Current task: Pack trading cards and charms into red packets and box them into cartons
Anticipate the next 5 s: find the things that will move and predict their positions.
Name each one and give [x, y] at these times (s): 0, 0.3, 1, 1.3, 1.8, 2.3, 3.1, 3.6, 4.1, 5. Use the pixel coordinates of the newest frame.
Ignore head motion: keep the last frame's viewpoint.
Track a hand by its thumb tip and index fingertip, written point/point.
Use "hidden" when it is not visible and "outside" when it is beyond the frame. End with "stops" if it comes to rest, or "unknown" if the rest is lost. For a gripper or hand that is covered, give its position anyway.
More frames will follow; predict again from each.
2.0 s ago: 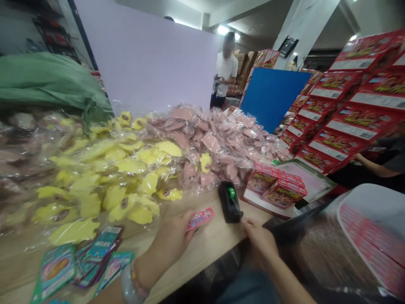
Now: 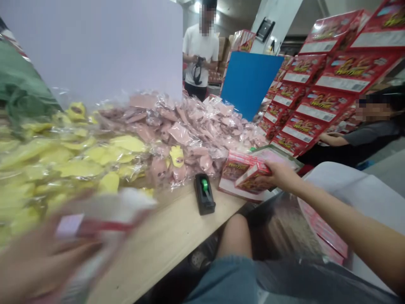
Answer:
red printed packet: [252, 176] [256, 180] [254, 193] stops
red printed packet: hidden [213, 235] [183, 297] outside outside outside outside outside [172, 232] [198, 237]
right hand: [257, 177]/[263, 171] [259, 179]/[257, 165] [183, 248]/[153, 282] [162, 277]/[153, 276] outside/[158, 286] [178, 296]/[166, 276] outside outside [208, 200]/[210, 198] [176, 253]/[184, 231]

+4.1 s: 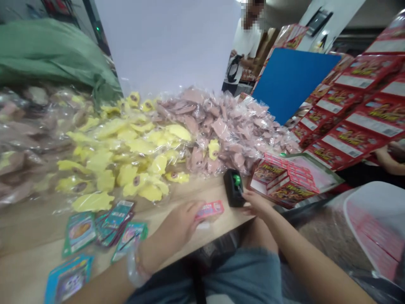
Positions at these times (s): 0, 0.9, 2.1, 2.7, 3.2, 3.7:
red printed packet: [209, 211] [232, 220] [206, 205] [206, 205] [184, 217] [149, 234]
small bunch of trading cards: hidden hidden [116, 209] [146, 176] [169, 151] [154, 199]
left hand: [200, 213]/[206, 200] [211, 232]/[214, 213] [62, 225]/[73, 221] [184, 185]/[195, 180] unknown
right hand: [242, 191]/[243, 190] [222, 225]/[225, 211] [118, 205]/[120, 210] [187, 149]/[190, 151] [169, 144]/[174, 147] [159, 189]/[165, 192]

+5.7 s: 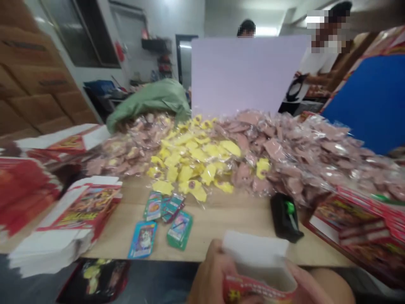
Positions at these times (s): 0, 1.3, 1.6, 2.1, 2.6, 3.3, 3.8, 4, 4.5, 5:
red printed packet: [258, 280] outside outside outside outside outside outside outside outside outside
left hand: [244, 290]/[235, 269] outside/[230, 247] outside/[237, 251] [242, 302]/[233, 278] [247, 303]/[227, 249] [246, 292]/[251, 268] outside/[255, 281] outside/[256, 281] outside/[254, 280] outside/[256, 268]

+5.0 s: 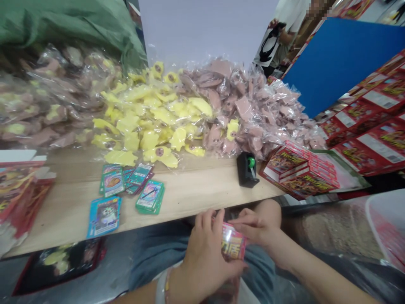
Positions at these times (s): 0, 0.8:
red printed packet: [230, 256] [226, 176]
left hand: [245, 272]/[223, 213] [223, 181]/[225, 176]
right hand: [234, 226]/[228, 226] [254, 173]/[254, 174]

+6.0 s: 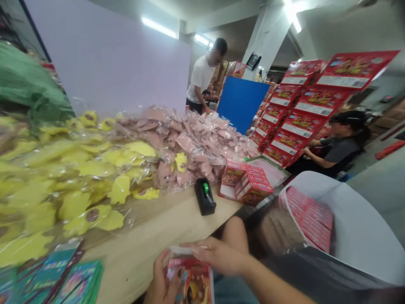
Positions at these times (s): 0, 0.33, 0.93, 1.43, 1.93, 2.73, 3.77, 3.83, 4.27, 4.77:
red printed packet: [190, 280] outside [161, 246] [169, 225] [190, 224] [190, 224] [190, 224] [190, 224] [158, 239] [154, 240]
left hand: [175, 265]/[172, 250] [172, 287]/[162, 255] [149, 255]/[153, 233] [159, 206]/[157, 205] [203, 202]/[217, 185] [260, 186]/[265, 182] [242, 183]/[248, 168] [221, 180]/[224, 165] [142, 250]/[141, 239] [53, 287]/[66, 274]
right hand: [192, 259]/[178, 257] [176, 271]/[162, 270] [228, 226]/[224, 217] [215, 199]/[216, 202] [217, 202]/[218, 208] [269, 196]/[268, 197] [255, 200]/[273, 203] [250, 203]/[266, 202] [170, 223]/[173, 214] outside

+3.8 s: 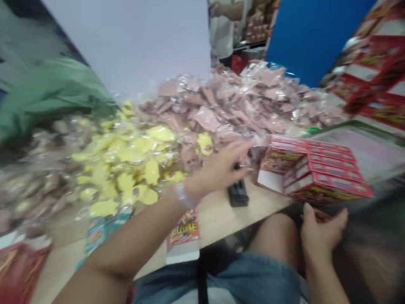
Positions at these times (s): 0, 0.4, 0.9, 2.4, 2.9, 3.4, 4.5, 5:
red printed packet: [184, 230] [170, 227] [171, 223] [183, 222] [191, 210] [134, 210] outside outside
small bunch of trading cards: hidden hidden [127, 245] [218, 199] [190, 169] [187, 180] [80, 201] [71, 193]
left hand: [243, 175]/[251, 152] [160, 231]/[161, 221] [113, 237]/[119, 231] [171, 239]/[200, 222] [192, 230]/[200, 196] [126, 194]/[144, 186] outside outside
right hand: [299, 205]/[335, 206] [188, 210]/[193, 200] [129, 263]/[121, 257] [216, 197]/[218, 197] [195, 168]/[193, 170] [191, 179]/[195, 178] [80, 196]/[88, 197] [39, 219]/[39, 219]

